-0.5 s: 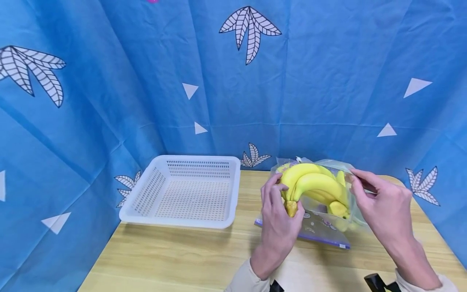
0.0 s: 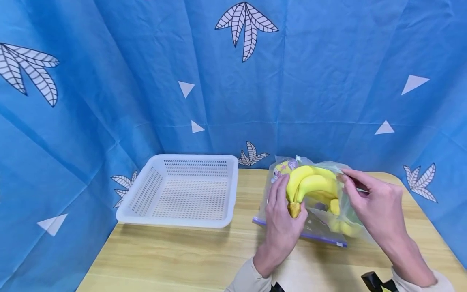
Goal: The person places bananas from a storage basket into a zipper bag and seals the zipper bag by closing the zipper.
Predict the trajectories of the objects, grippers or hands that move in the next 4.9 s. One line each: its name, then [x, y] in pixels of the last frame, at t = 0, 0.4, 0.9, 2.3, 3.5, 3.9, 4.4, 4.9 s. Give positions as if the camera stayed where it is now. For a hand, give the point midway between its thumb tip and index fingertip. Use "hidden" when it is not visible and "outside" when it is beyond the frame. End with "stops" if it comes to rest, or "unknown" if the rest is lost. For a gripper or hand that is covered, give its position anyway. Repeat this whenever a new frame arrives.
yellow banana bunch: [312, 183] [329, 201] [345, 207] [331, 186] [353, 188] [352, 189] stops
clear zipper bag with green print: [341, 204] [353, 227] [366, 234] [339, 187] [367, 199] [367, 202] stops
left hand: [295, 191] [320, 204] [338, 201] [312, 187] [351, 218] [361, 238] [337, 226] [337, 226]
right hand: [343, 174] [344, 182] [354, 184] [343, 183] [415, 216] [411, 220] stops

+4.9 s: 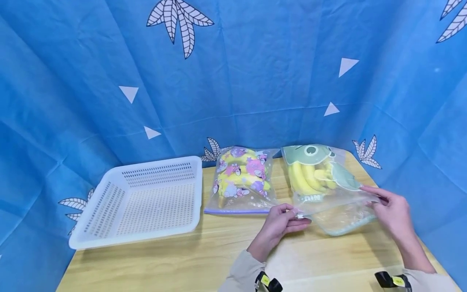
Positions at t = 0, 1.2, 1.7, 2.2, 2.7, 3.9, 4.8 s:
left hand: [297, 213] [285, 214] [283, 219] [282, 221] [283, 219] [286, 220] [281, 219]
right hand: [363, 195] [367, 201] [370, 208] [371, 217] [304, 234] [293, 224] [351, 223]

